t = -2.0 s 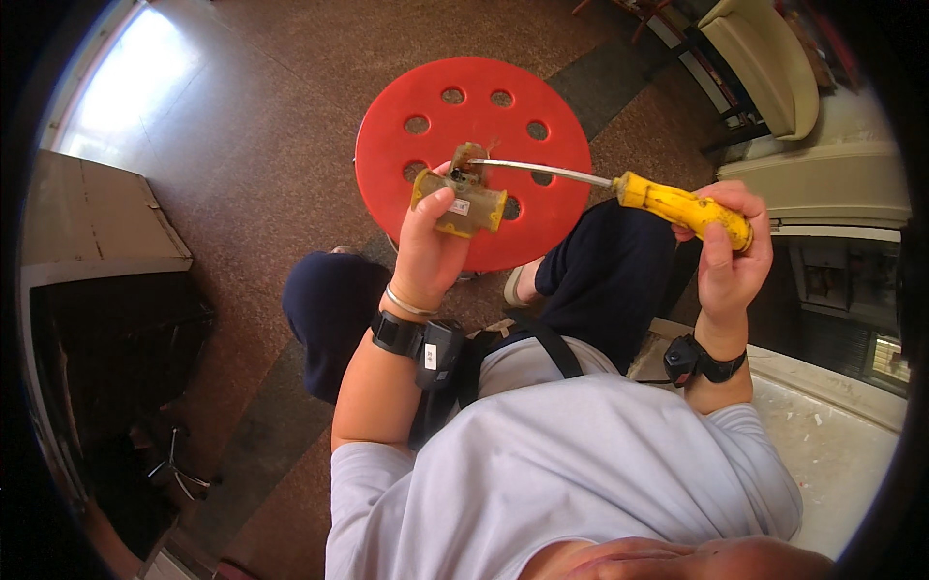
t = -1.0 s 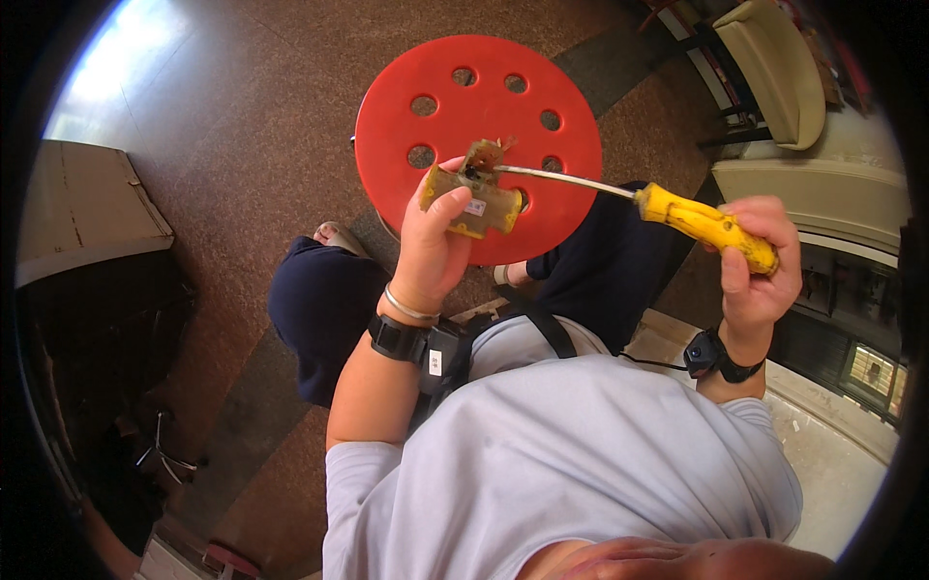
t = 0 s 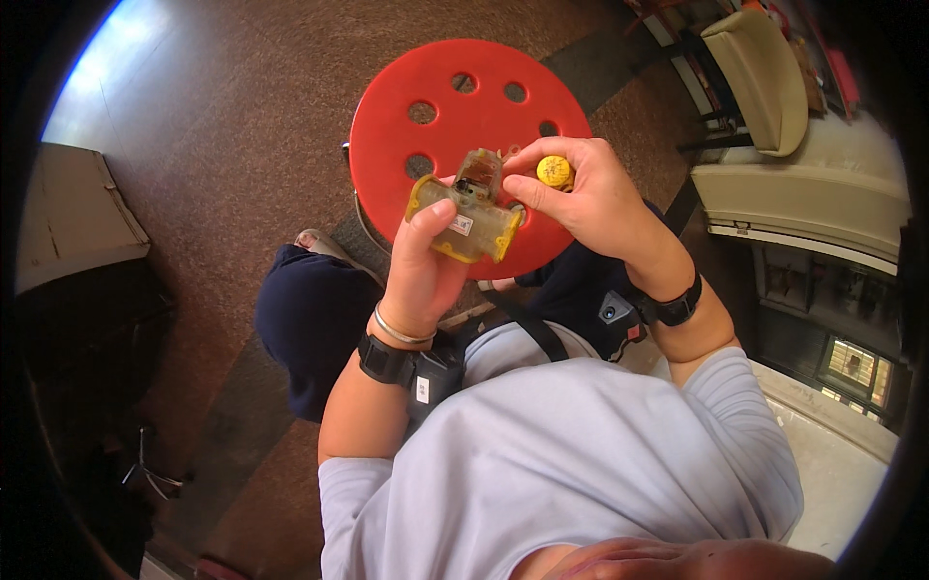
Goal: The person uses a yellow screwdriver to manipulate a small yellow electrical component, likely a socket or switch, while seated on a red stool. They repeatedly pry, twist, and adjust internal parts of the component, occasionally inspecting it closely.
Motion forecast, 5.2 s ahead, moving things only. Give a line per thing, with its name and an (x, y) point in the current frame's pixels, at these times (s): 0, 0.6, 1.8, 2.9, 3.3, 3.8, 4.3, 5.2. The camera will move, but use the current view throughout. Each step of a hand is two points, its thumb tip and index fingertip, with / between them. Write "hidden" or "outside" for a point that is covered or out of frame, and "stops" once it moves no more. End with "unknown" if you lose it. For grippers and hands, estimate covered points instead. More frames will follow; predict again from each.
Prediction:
yellow-handled screwdriver: (556, 177) (541, 186) (547, 187) (555, 183) (557, 185) (559, 184) (577, 181) (579, 183)
yellow translucent multi-socket adapter: (467, 215) (473, 214) (475, 212) (477, 201) stops
left hand: (442, 201)/(461, 175) (456, 209)/(460, 178) (462, 211)/(463, 178) (486, 223)/(471, 169) (481, 221)/(472, 169) (484, 223)/(466, 160) (473, 222)/(452, 166) (463, 224)/(456, 164)
right hand: (511, 188)/(511, 180) (500, 187)/(503, 184) (506, 188)/(505, 183) (516, 182)/(513, 174) (515, 187)/(513, 176) (515, 185)/(513, 174) (531, 175)/(524, 168) (532, 187)/(523, 175)

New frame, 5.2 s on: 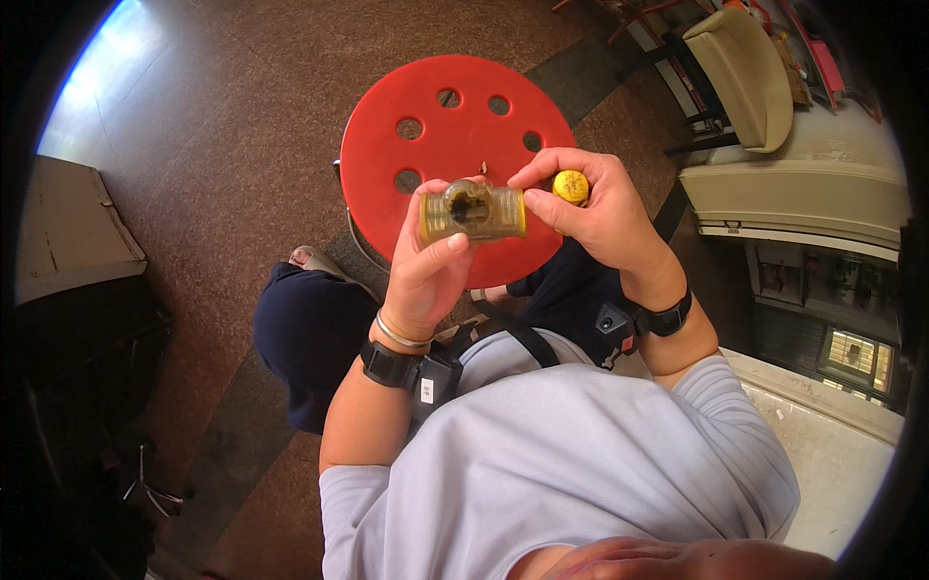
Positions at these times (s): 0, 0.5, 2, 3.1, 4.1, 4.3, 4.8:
yellow-handled screwdriver: (569, 193) (570, 197) (537, 210) (557, 216) (553, 224) stops
left hand: (460, 236)/(451, 179) (457, 239)/(450, 179) (454, 221)/(467, 187) stops
right hand: (525, 199)/(516, 187) (522, 208)/(519, 196) (509, 238)/(514, 234) (506, 202)/(501, 195) (512, 191)/(499, 197) (513, 192)/(501, 198) (516, 203)/(498, 206)

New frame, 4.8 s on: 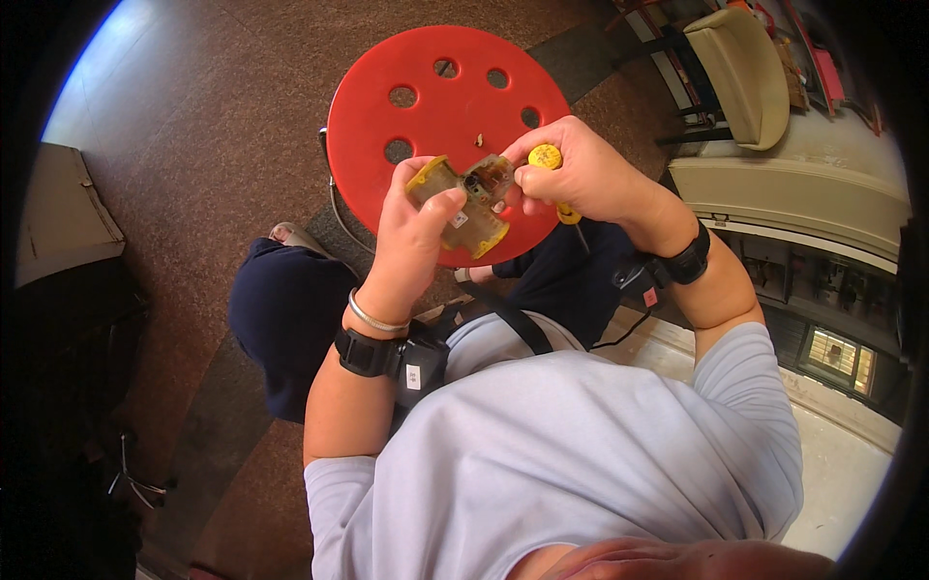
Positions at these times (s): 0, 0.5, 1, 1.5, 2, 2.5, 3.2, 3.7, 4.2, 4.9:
yellow-handled screwdriver: (562, 202) (556, 206) (559, 204) (547, 203) (542, 203) (541, 203) (540, 175) (582, 189) (580, 215) (573, 218)
yellow translucent multi-socket adapter: (463, 202) (465, 199) (465, 199) (462, 197) (462, 197) (460, 193) (458, 189) (459, 178) (469, 185) (477, 197)
left hand: (452, 190)/(446, 163) (459, 192)/(447, 161) (453, 189)/(451, 163) (453, 184)/(444, 162) (455, 184)/(440, 161) (448, 182)/(440, 158) (435, 181)/(443, 147) (438, 191)/(437, 136) (445, 190)/(463, 144) (446, 186)/(483, 151)
right hand: (517, 177)/(496, 180) (516, 177)/(494, 176) (515, 174)/(501, 176) (513, 171)/(491, 169) (513, 168)/(486, 166) (501, 171)/(484, 161) (501, 171)/(479, 157) (533, 199)/(520, 182) (532, 214)/(511, 201) (530, 235)/(521, 219)

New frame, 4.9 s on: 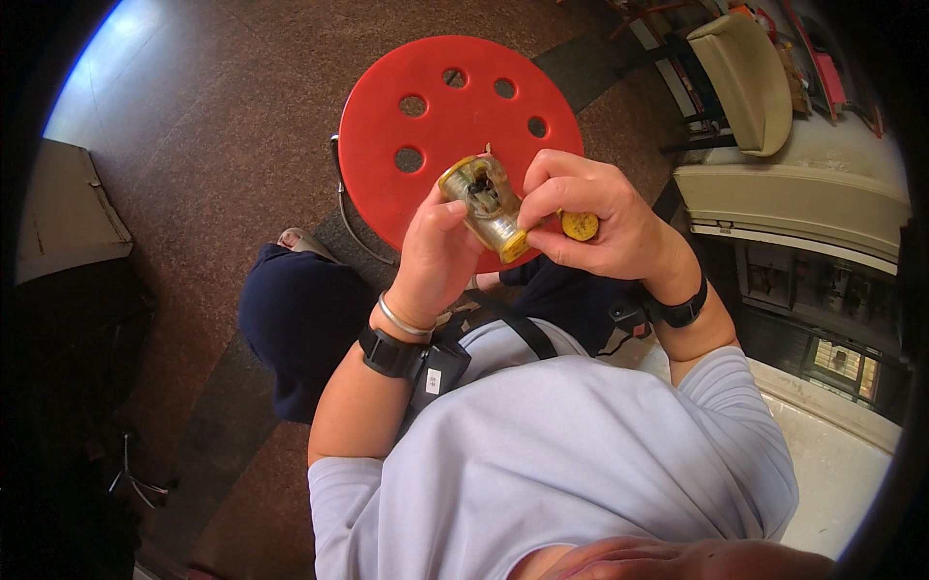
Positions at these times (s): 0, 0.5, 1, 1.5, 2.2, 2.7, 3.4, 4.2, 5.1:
yellow-handled screwdriver: (579, 225) (568, 242) (564, 253) (563, 253) (632, 159) (545, 160) (562, 123) (517, 146) (535, 140)
yellow translucent multi-socket adapter: (486, 204) (494, 225) (492, 230) (492, 229) (476, 195) (460, 170) (459, 170) (471, 177) (492, 191)
left hand: (456, 194)/(492, 160) (456, 205)/(504, 175) (459, 213)/(499, 183) (459, 211)/(498, 182) (435, 179)/(473, 156) (424, 169)/(456, 150) (425, 167)/(457, 154) (426, 168)/(474, 162) (442, 180)/(490, 173)
right hand: (537, 242)/(530, 226) (527, 274)/(523, 250) (520, 280)/(520, 258) (520, 280)/(518, 261) (590, 158)/(593, 142) (536, 209)/(539, 209) (588, 157)/(624, 177) (527, 194)/(536, 167) (517, 203)/(507, 153)

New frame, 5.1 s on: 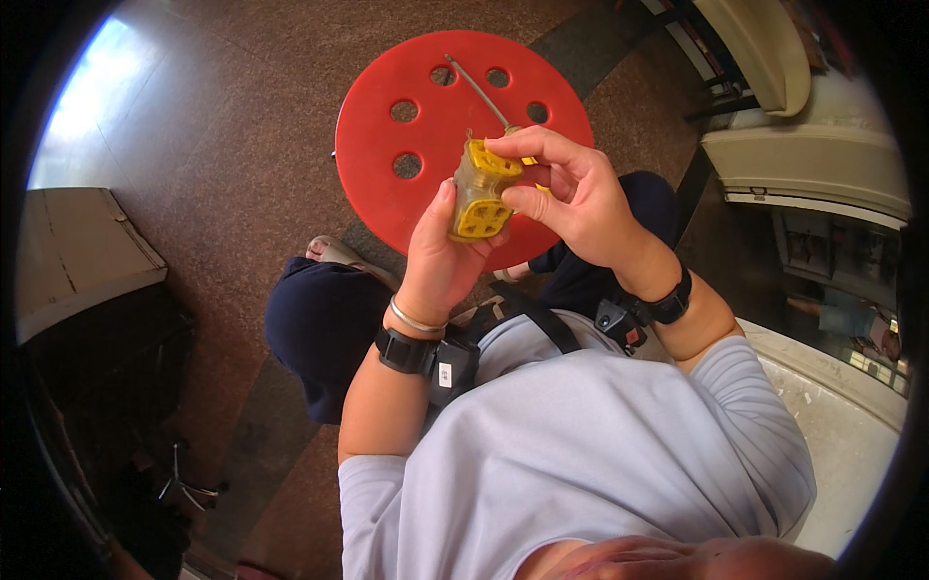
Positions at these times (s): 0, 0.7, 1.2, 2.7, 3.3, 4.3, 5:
yellow translucent multi-socket adapter: (483, 188) (489, 202) (501, 199) (505, 211) (494, 213) (500, 210) (503, 204)
left hand: (435, 183)/(484, 169) (473, 204)/(461, 195) (458, 188)/(504, 186) (452, 193)/(526, 214) (454, 201)/(526, 229) (455, 197)/(532, 223) (458, 198)/(541, 239)
right hand: (506, 199)/(489, 149) (542, 223)/(513, 162) (532, 195)/(500, 151) (526, 177)/(495, 155) (512, 178)/(492, 163) (515, 171)/(497, 157) (514, 160)/(498, 167)

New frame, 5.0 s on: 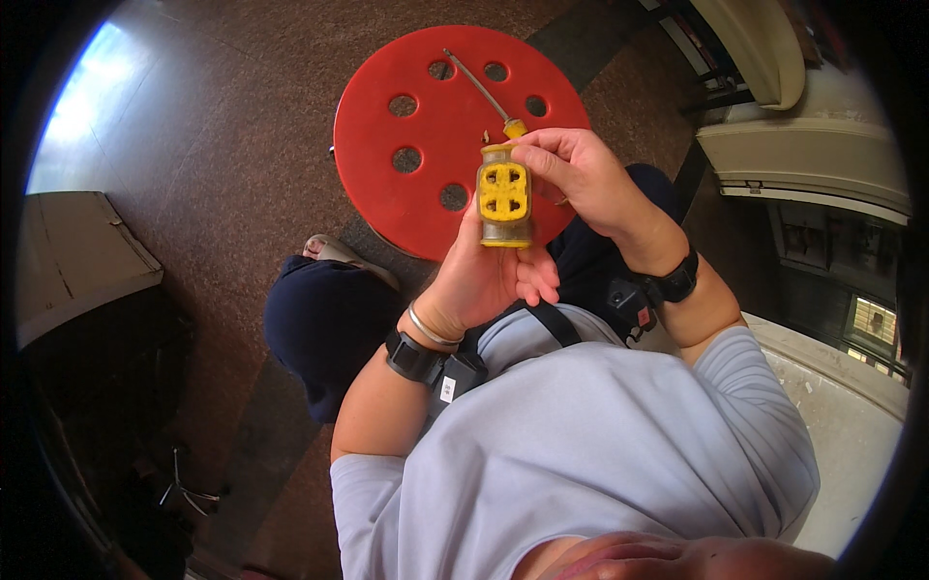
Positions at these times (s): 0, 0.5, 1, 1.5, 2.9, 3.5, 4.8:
yellow translucent multi-socket adapter: (505, 196) (514, 197) (516, 195) (518, 193) (522, 179) (530, 160) (516, 170)
left hand: (459, 191)/(544, 230) (473, 192)/(543, 228) (473, 189)/(541, 227) (473, 187)/(540, 228) (473, 184)/(540, 238) (503, 214)/(490, 225) (521, 217)/(483, 183)
right hand: (516, 151)/(499, 159) (524, 149)/(499, 144) (530, 160)/(503, 140) (535, 165)/(503, 138) (539, 134)/(505, 131) (556, 124)/(519, 130) (539, 142)/(503, 144)

